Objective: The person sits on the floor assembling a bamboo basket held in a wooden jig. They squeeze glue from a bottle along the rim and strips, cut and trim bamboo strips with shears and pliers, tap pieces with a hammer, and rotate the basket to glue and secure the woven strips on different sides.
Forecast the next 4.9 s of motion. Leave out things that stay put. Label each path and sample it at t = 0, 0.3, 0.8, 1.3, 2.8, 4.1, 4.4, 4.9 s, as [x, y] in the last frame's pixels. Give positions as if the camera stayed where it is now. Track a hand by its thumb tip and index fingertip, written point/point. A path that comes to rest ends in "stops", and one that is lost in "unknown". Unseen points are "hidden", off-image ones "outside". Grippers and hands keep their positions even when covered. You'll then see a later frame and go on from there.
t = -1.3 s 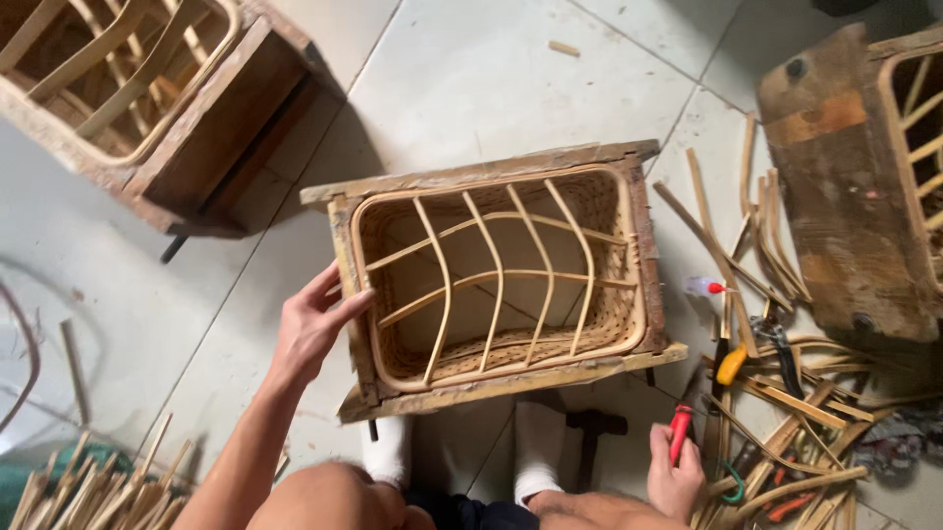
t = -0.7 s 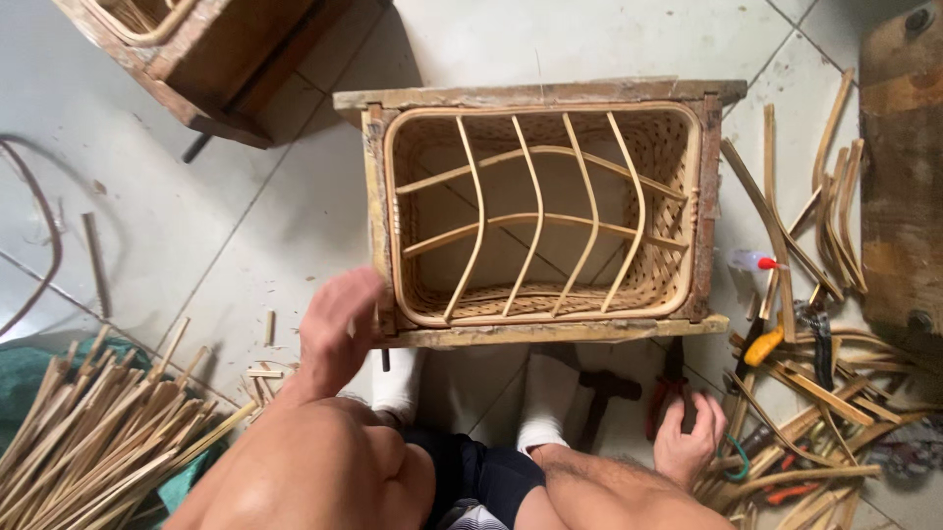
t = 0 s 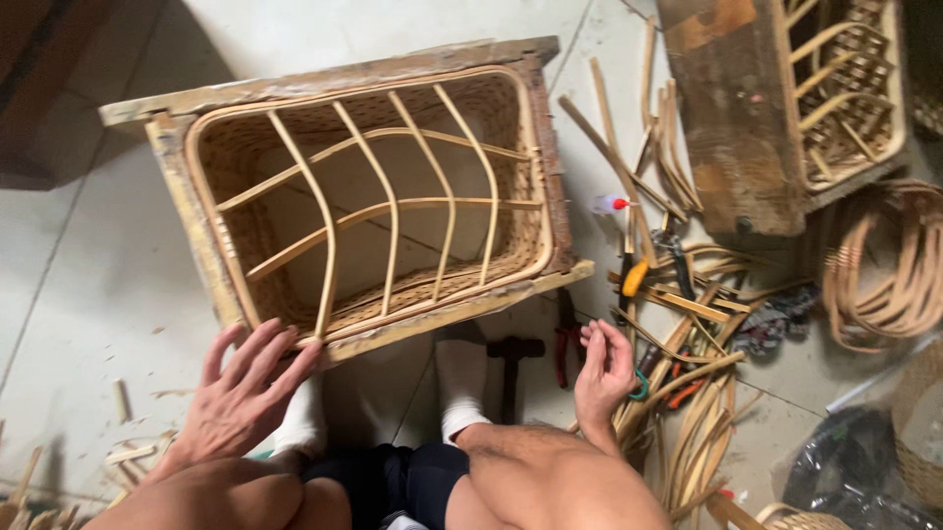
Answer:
bamboo basket in wooden jig: [368, 206] [359, 208] [372, 207] [387, 199] [409, 198] [400, 210] [397, 217] [395, 223]
glue bottle with red nozzle: [610, 203] [610, 203] [616, 199] [663, 165] [346, 92] [453, 80] [441, 83] [490, 78]
left hand: [290, 373]/[316, 339] [294, 369]/[311, 342] [298, 368]/[303, 335] [296, 352]/[280, 327] [254, 168]/[197, 139] [242, 170]/[194, 135] [238, 171]/[194, 140] [232, 173]/[189, 142]
right hand: [596, 335]/[600, 322] [617, 273]/[636, 259] [594, 182]/[611, 180] [629, 171]/[651, 151] [357, 110]/[339, 64] [454, 99]/[448, 55] [444, 99]/[440, 57] [491, 97]/[493, 55]

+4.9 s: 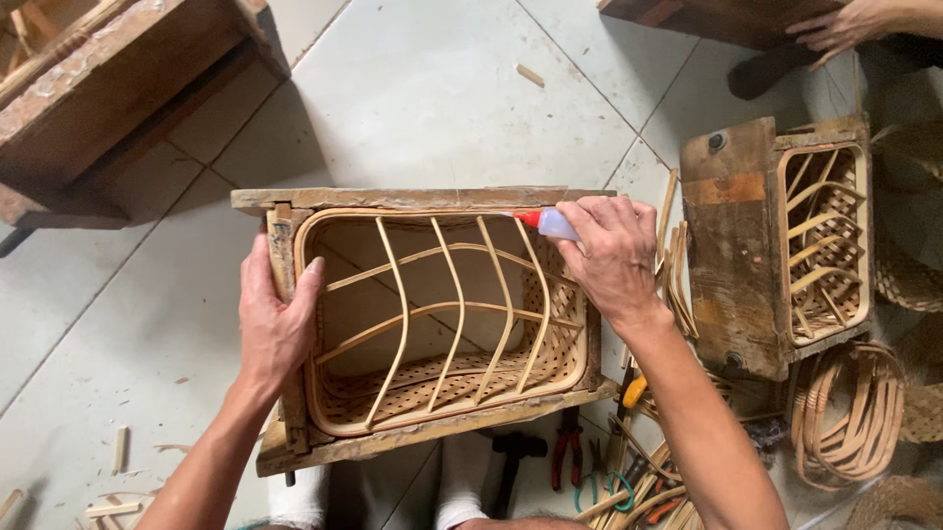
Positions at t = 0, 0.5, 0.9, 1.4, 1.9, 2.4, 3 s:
bamboo basket in wooden jig: [439, 321] [433, 322] [429, 321] [424, 319] [416, 319] [411, 317] [406, 314]
glue bottle with red nozzle: [553, 222] [546, 220] [574, 222] [593, 221] [600, 222] [627, 261] [585, 307]
left hand: [317, 265]/[280, 228] [313, 265]/[288, 233] [309, 267]/[276, 229] [305, 267]/[275, 234] [298, 267]/[273, 242] [296, 268]/[274, 253] [291, 269]/[254, 234]
right hand: [551, 237]/[561, 208] [552, 227]/[558, 203] [580, 233]/[584, 206] [596, 227]/[603, 206] [604, 229]/[610, 206] [615, 272]/[630, 255] [589, 304]/[579, 316]

